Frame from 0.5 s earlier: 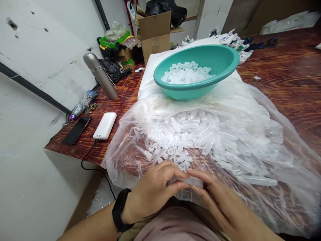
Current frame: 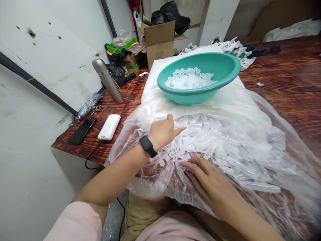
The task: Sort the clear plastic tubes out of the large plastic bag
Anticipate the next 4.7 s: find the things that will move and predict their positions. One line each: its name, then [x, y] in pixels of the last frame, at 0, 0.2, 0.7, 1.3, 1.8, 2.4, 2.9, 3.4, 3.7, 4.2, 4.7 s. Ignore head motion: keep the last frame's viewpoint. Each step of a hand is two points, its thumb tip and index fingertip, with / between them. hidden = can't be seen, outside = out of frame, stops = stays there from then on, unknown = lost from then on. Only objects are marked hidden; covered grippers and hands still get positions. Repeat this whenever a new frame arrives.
clear plastic tube: [189, 178] [188, 176] [185, 171] [190, 189] [196, 177] [186, 175] [177, 173] [180, 186] [187, 198] [184, 191] [183, 140]
clear plastic tube: hidden hidden [199, 173] [201, 183] [205, 173] [196, 171] [188, 170] [190, 185] [197, 196] [194, 192] hidden
clear plastic tube: hidden hidden hidden hidden hidden hidden [195, 166] [194, 178] [200, 185] [200, 183] hidden
small white plastic cap: hidden [195, 165] [213, 176] [211, 186] [211, 174] [200, 173] [193, 172] [195, 190] [202, 201] [199, 198] hidden
small white plastic cap: hidden hidden hidden hidden hidden hidden [216, 169] [205, 180] [209, 188] [207, 185] hidden
left hand: [183, 128]/[171, 123] [181, 127]/[174, 125] [188, 176]/[194, 169] [186, 183]/[193, 180] [189, 170]/[195, 169] [184, 134]/[187, 131] [187, 173]/[195, 165] [187, 181]/[194, 174] [189, 181]/[196, 178] [188, 185]/[194, 180] [180, 142]/[186, 140]
right hand: [193, 173]/[183, 163] [202, 171]/[191, 161] [214, 180]/[204, 165] [208, 188]/[197, 167] [209, 179]/[200, 162] [201, 171]/[190, 163] [214, 171]/[205, 160] [210, 187]/[198, 173] [210, 188]/[199, 170] [205, 188]/[196, 168] [200, 161]/[198, 148]

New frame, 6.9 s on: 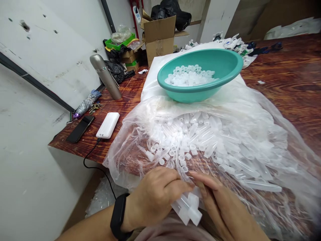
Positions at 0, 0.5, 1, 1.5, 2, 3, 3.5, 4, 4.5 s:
clear plastic tube: [182, 212] [147, 219] hidden hidden hidden hidden hidden hidden hidden
clear plastic tube: [192, 212] [154, 215] hidden hidden hidden hidden hidden hidden hidden
clear plastic tube: [191, 199] [157, 208] hidden hidden hidden hidden hidden hidden hidden
clear plastic tube: [196, 191] [165, 200] hidden hidden hidden hidden hidden hidden hidden
clear plastic tube: hidden hidden hidden hidden [184, 156] [184, 177] [177, 164] [178, 185] [170, 202]
left hand: [182, 188]/[190, 188] [151, 205]/[155, 200] [83, 208]/[86, 192] [154, 135]/[162, 134] [185, 162]/[184, 151] [186, 182]/[184, 174] [180, 169]/[179, 161] [181, 192]/[181, 182] [171, 211]/[174, 199]
right hand: [203, 192]/[190, 176] [176, 202]/[164, 186] [191, 173]/[179, 166] [199, 175]/[188, 165] [209, 170]/[203, 161] [199, 190]/[188, 166] [209, 176]/[199, 165] [169, 204]/[165, 196] [182, 229]/[175, 219]

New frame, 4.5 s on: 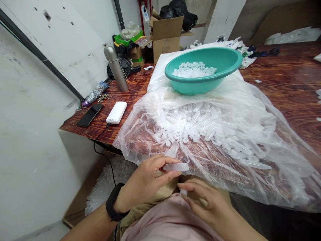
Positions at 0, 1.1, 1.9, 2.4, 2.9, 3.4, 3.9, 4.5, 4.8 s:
clear plastic tube: [176, 167] [196, 152] [186, 138] [181, 131] [188, 147] [186, 149] [189, 153] [189, 159] [191, 162]
clear plastic tube: hidden hidden hidden hidden [198, 144] [198, 147] [199, 150] [196, 152] [196, 157]
small white plastic cap: [184, 191] [205, 153] hidden hidden [193, 150] [189, 148] [193, 152] [194, 162] [196, 165]
small white plastic cap: hidden hidden [194, 136] [205, 135] [206, 144] [204, 143] [201, 147] [204, 153] hidden
left hand: [177, 173]/[180, 165] [197, 154]/[195, 150] [166, 130]/[171, 127] [181, 133]/[181, 131] [183, 146]/[192, 140] [197, 153]/[194, 150] [199, 157]/[195, 155] [191, 156]/[197, 149] [193, 160]/[197, 154]
right hand: [184, 194]/[178, 188] [205, 157]/[197, 142] [196, 142]/[192, 134] [204, 138]/[199, 130] [208, 152]/[202, 138] [205, 145]/[199, 138] [202, 148]/[196, 142] [207, 155]/[199, 144] [205, 161]/[195, 143]

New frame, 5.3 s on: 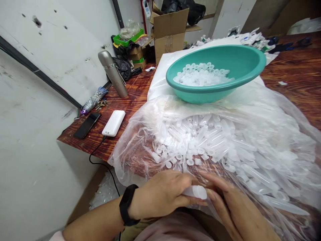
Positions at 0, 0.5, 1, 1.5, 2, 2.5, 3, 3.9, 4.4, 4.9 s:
clear plastic tube: [196, 192] [186, 179] [176, 167] [167, 154] [173, 176] [174, 175] [169, 172] [175, 146] [178, 134] [171, 162]
clear plastic tube: hidden hidden hidden [170, 149] [173, 165] [175, 164] [170, 162] hidden hidden [169, 152]
clear plastic tube: hidden hidden [181, 135] [190, 157] [196, 171] [198, 173] [195, 172] hidden hidden hidden
clear plastic tube: hidden hidden hidden hidden hidden hidden hidden hidden [188, 138] [199, 163]
small white plastic cap: hidden hidden hidden [217, 166] [211, 178] [211, 181] [208, 180] hidden hidden hidden
left hand: [204, 204]/[199, 189] [171, 148]/[183, 147] [177, 136]/[182, 129] [190, 150]/[183, 150] [194, 167]/[186, 163] [196, 167]/[192, 167] [189, 165]/[193, 167] [170, 133]/[180, 134] [201, 142]/[194, 137] [201, 157]/[187, 154]
right hand: [209, 192]/[200, 172] [199, 169]/[193, 156] [210, 166]/[202, 157] [212, 169]/[210, 157] [210, 179]/[203, 160] [210, 181]/[206, 159] [205, 182]/[197, 171] [201, 158]/[196, 153] [213, 164]/[208, 158] [212, 176]/[215, 172]

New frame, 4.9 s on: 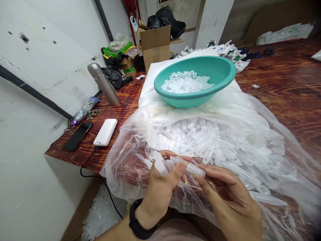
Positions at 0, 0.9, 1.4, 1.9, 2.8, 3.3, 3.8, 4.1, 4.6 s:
clear plastic tube: [161, 167] [163, 173] [164, 172] [156, 136] [177, 171] [177, 184] [172, 184] [174, 197] [57, 199]
clear plastic tube: [159, 158] [161, 163] [161, 162] [169, 164] [182, 167] [180, 176] [175, 177] [177, 188] [65, 193]
clear plastic tube: [188, 166] [189, 174] [187, 171] hidden hidden hidden hidden hidden hidden
clear plastic tube: hidden hidden hidden hidden [190, 163] [190, 174] [188, 177] [189, 184] [77, 183]
left hand: [187, 161]/[176, 158] [186, 167]/[178, 164] [185, 164]/[177, 161] [174, 138]/[172, 137] [171, 162]/[182, 161] [169, 171]/[188, 173] [170, 177]/[184, 176] [175, 186]/[183, 180] [83, 183]/[85, 175]
right hand: [201, 178]/[203, 174] [197, 182]/[188, 181] [197, 171]/[191, 194] [190, 163]/[187, 156] [194, 171]/[189, 151] [194, 181]/[187, 169] [191, 182]/[195, 182] [191, 189]/[194, 192] unknown

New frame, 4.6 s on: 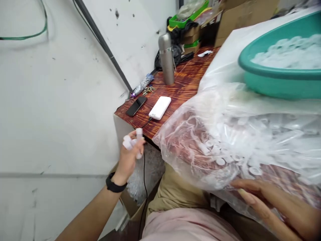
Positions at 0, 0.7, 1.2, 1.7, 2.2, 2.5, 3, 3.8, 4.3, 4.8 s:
clear plastic tube: hidden hidden hidden [268, 166] [296, 193] [290, 195] [280, 193] [270, 183] [265, 177] [280, 190]
clear plastic tube: hidden hidden hidden hidden hidden hidden hidden hidden [292, 181] [301, 191]
left hand: [145, 140]/[143, 136] [172, 134]/[177, 128] [234, 137]/[220, 128] [264, 170]/[268, 161] [290, 191]/[289, 184] [286, 198]/[286, 189] [276, 200]/[270, 189] [256, 135]/[263, 131] [258, 175]/[275, 174] [262, 178]/[291, 181]

